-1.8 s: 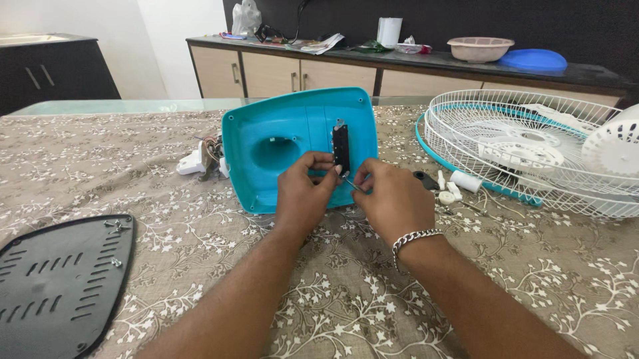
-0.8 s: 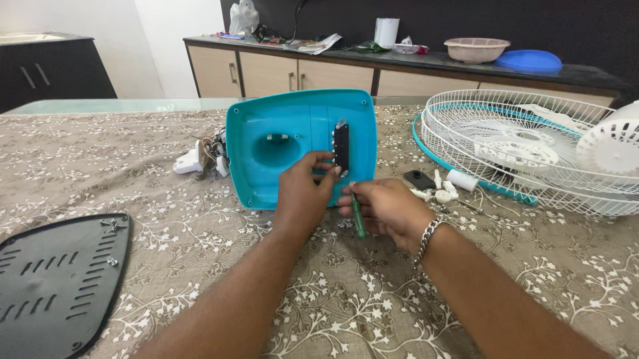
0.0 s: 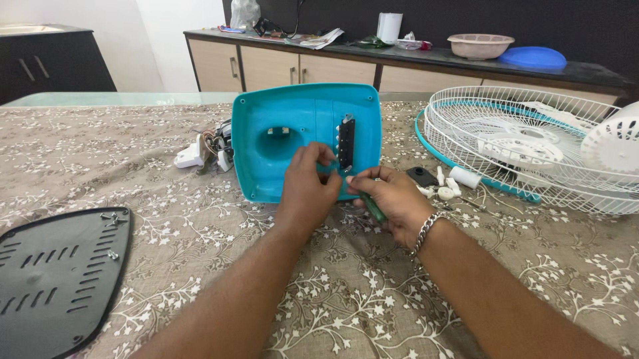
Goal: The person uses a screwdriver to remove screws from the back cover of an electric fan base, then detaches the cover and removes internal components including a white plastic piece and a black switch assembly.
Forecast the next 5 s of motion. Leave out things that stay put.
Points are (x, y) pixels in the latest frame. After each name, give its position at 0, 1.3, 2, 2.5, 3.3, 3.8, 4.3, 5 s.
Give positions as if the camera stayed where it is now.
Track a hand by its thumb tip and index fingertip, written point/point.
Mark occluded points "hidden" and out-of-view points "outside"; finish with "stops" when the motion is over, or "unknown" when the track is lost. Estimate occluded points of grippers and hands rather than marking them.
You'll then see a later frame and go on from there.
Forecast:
green-handled screwdriver: (368, 202) (378, 191) (376, 177) stops
small metal screw: (346, 171) (351, 169) (353, 170) (352, 170) (350, 171) (351, 170) (349, 171) (333, 165)
left hand: (337, 171)/(331, 155) (345, 179)/(347, 167) (347, 177)/(347, 168) (345, 179)/(348, 168) (346, 176)/(345, 170) (345, 177)/(348, 169) (349, 181)/(345, 170) (335, 168)/(326, 161)
right hand: (351, 178)/(354, 180) (367, 168)/(356, 174) (361, 173)/(355, 168) (357, 174)/(351, 172) stops

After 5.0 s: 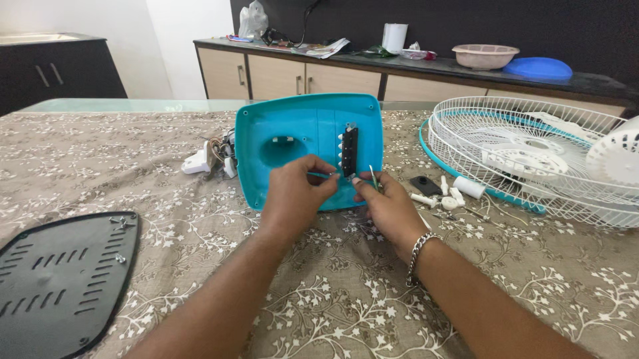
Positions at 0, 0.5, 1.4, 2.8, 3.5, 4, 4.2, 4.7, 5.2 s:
green-handled screwdriver: (375, 183) (376, 173) (371, 167) (369, 148) (367, 142) (359, 182) (364, 189) (379, 179) (379, 171)
black switch assembly with white buttons: (348, 151) (348, 151) (348, 151) (352, 151) (348, 144) (324, 160) (334, 161) (335, 167) (329, 173)
small metal screw: (336, 175) (136, 231) (124, 225) hidden hidden hidden hidden hidden hidden
left hand: (338, 178)/(330, 170) (139, 238)/(130, 234) (120, 211)/(114, 200) (280, 168)/(237, 126) (278, 169)/(236, 127) (284, 149)/(271, 130) (323, 185)/(308, 150) (325, 191)/(323, 163) (325, 190)/(319, 170)
right hand: (356, 181)/(357, 179) (359, 172)/(358, 176) (354, 167)/(354, 173) (340, 162)/(365, 143) (335, 154)/(358, 137) (330, 157)/(330, 145) (338, 158)/(342, 149) (362, 160)/(355, 164) (362, 164)/(353, 166)

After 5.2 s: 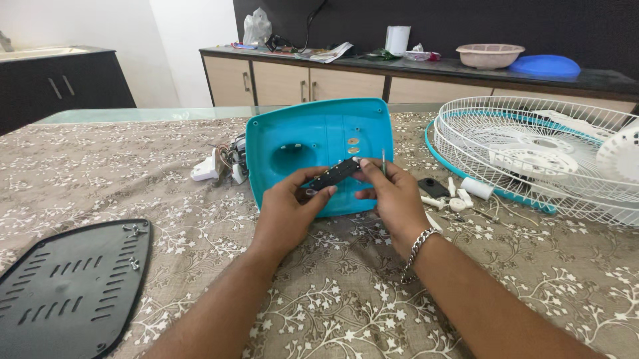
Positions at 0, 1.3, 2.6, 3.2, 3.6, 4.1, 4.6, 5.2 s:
teal plastic fan base: (319, 157) (319, 157) (319, 157) (320, 155) (324, 152) (331, 149) stops
green-handled screwdriver: (384, 172) (450, 244) stops
black switch assembly with white buttons: (334, 176) (351, 171) (490, 230) stops
white cylindrical capacitor with wires: (433, 222) (433, 222) (433, 222) (411, 209) (367, 195) (345, 199) stops
left hand: (331, 192)/(325, 172) (347, 189)/(339, 166) (276, 177)/(252, 142) (313, 202)/(253, 149) (309, 197)/(264, 143) (313, 178)/(312, 173) (303, 179)/(310, 180) (298, 181)/(311, 186)
right hand: (367, 165)/(358, 168) (398, 182)/(404, 166) (463, 222)/(471, 197) (389, 219)/(394, 214) (352, 155)/(349, 168) (319, 184)/(323, 190) (322, 188)/(323, 184) (319, 195)/(314, 192)

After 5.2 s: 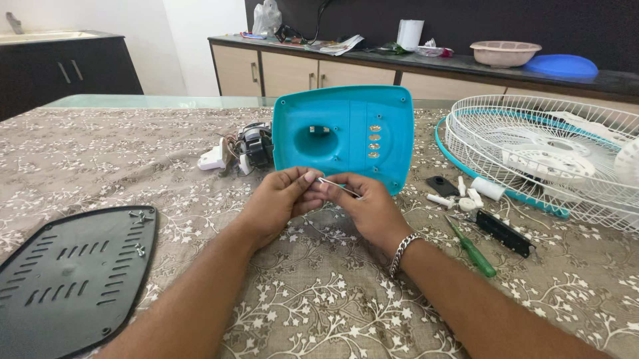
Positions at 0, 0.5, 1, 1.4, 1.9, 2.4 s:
left hand: (308, 173)/(320, 179) (317, 186)/(322, 174) (315, 181)/(317, 181) (316, 190)/(319, 179) (324, 197)/(325, 192) (313, 187)/(322, 187)
right hand: (329, 189)/(323, 186) (333, 189)/(325, 191) (338, 188)/(329, 191) (344, 189)/(341, 193) (337, 200)/(337, 199) (345, 188)/(337, 192)

